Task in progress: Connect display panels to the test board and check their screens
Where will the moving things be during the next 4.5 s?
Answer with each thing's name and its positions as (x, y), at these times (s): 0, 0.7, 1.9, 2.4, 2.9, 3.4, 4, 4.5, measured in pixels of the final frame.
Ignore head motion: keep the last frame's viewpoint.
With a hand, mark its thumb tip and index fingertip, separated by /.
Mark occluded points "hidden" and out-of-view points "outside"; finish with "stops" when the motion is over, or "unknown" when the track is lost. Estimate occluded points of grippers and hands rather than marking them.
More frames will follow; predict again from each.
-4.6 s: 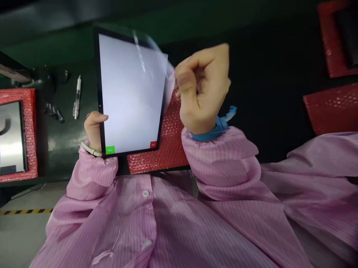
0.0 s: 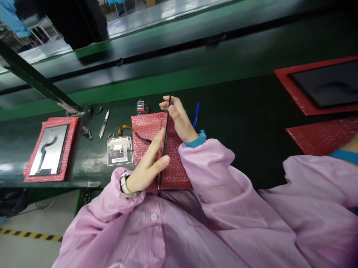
display panel with black flex cable: (165, 145) (170, 146) hidden (172, 149) (164, 148) stops
orange test board ribbon cable: (125, 128) (125, 128) (125, 128) (125, 128) (132, 134) (139, 139) (139, 140) (117, 132)
left hand: (168, 157)/(168, 131) (130, 164)/(132, 154) (147, 175)/(146, 162) (141, 173)/(143, 164) (136, 139)/(137, 142) (134, 140)/(138, 138) (136, 140)/(138, 143) (114, 138)/(94, 128)

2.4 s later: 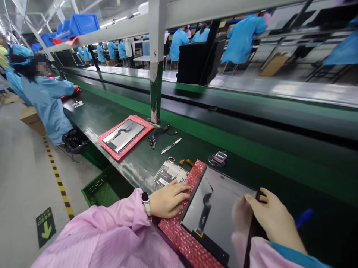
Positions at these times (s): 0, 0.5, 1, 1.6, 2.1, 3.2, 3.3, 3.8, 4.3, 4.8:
display panel with black flex cable: (221, 216) (216, 206) (213, 206) (215, 206) (211, 207) (198, 183) (170, 154) (127, 133) stops
red bubble wrap sleeve: (187, 227) (187, 227) (187, 227) (187, 227) (187, 227) (180, 214) (160, 182) (125, 144) stops
orange test board ribbon cable: (187, 162) (193, 168) (198, 176) (199, 177) (186, 154) stops
left hand: (182, 207)/(190, 201) (199, 173)/(195, 176) (197, 173)/(200, 174) (199, 174)/(196, 178) (187, 158)/(180, 139) (165, 179)/(168, 173) (147, 156)/(151, 152) (107, 126)/(105, 126) (102, 133)/(97, 131) (102, 132)/(96, 131)
right hand: (241, 190)/(252, 189) (199, 181)/(198, 179) (204, 180)/(200, 169) (202, 181)/(200, 173) (242, 175)/(238, 173) unknown

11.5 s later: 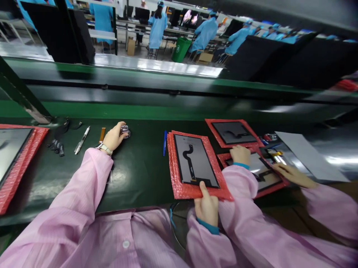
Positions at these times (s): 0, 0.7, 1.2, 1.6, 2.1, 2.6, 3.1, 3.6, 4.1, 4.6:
display panel with black flex cable: (195, 160) (188, 159) (183, 158) (143, 167) (139, 166) (142, 162) stops
red bubble wrap sleeve: (196, 170) (189, 169) (184, 168) (141, 175) (141, 177) (143, 172) stops
red bubble wrap sleeve: (172, 171) (183, 169) (194, 167) stops
blue marker pen: (165, 143) (165, 143) (165, 143) (165, 143) (156, 130) (184, 129) (153, 180) (222, 177) (164, 177) (168, 175)
left hand: (127, 133)/(126, 125) (165, 166)/(168, 165) (177, 166)/(174, 169) (135, 179)/(132, 180) (132, 182)/(126, 170) (130, 176)/(125, 166) (136, 200)/(137, 183) (130, 201)/(122, 220) (134, 184)/(130, 192) (136, 185)/(133, 189)

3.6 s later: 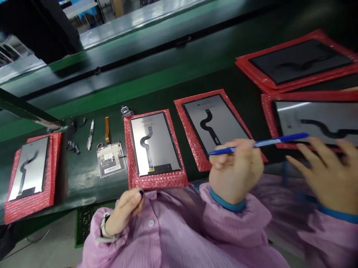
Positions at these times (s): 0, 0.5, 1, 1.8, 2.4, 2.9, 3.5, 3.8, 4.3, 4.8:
blue marker pen: (258, 144) (174, 158) (177, 157) (171, 175) (160, 199) (136, 183) (88, 134) (95, 133) (100, 132) (100, 132)
orange test board ribbon cable: (107, 130) (107, 130) (107, 130) (107, 130) (107, 130) (107, 130) (107, 130) (107, 130) (111, 127) (99, 124)
left hand: (142, 189)/(140, 205) (146, 169)/(146, 175) (148, 170)/(149, 172) (158, 185)/(156, 179) (149, 197)/(151, 191) (134, 196)/(146, 188) (93, 141)/(91, 142) (95, 139)/(91, 140) (108, 136)/(106, 135) (102, 127)/(108, 131)
right hand: (296, 150)/(265, 156) (157, 152)/(164, 162) (160, 150)/(167, 161) (154, 169)/(155, 171) (143, 186)/(127, 177) (121, 187)/(110, 179) (150, 126)/(147, 122) (149, 130)/(146, 125) (147, 144)/(143, 128) (144, 133)/(141, 124)

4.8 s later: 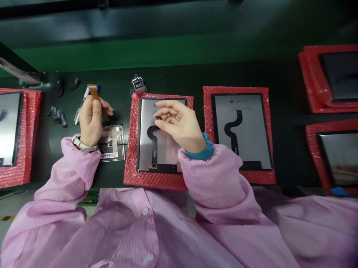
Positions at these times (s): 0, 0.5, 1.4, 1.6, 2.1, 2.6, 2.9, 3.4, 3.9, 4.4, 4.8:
orange test board ribbon cable: (95, 94) (116, 112) (132, 133) (133, 133) (133, 133) (126, 134) (122, 134) (111, 136) stops
left hand: (99, 100)/(106, 108) (114, 114)/(117, 119) (130, 132)/(128, 137) (130, 132)/(128, 137) (132, 132)/(130, 136) (134, 134)/(129, 136) (136, 134)/(132, 135) (106, 124)/(116, 120) (115, 156)/(120, 144) (114, 157)/(120, 144) (142, 174)/(146, 159)
right hand: (155, 121)/(154, 107) (151, 118)/(139, 128) (136, 134)/(139, 141) (136, 134)/(139, 141) (136, 134)/(139, 140) (135, 135)/(138, 140) (136, 135)/(138, 141) (147, 123)/(141, 132) (152, 115)/(147, 124) (174, 116)/(167, 118) (180, 161)/(179, 151)

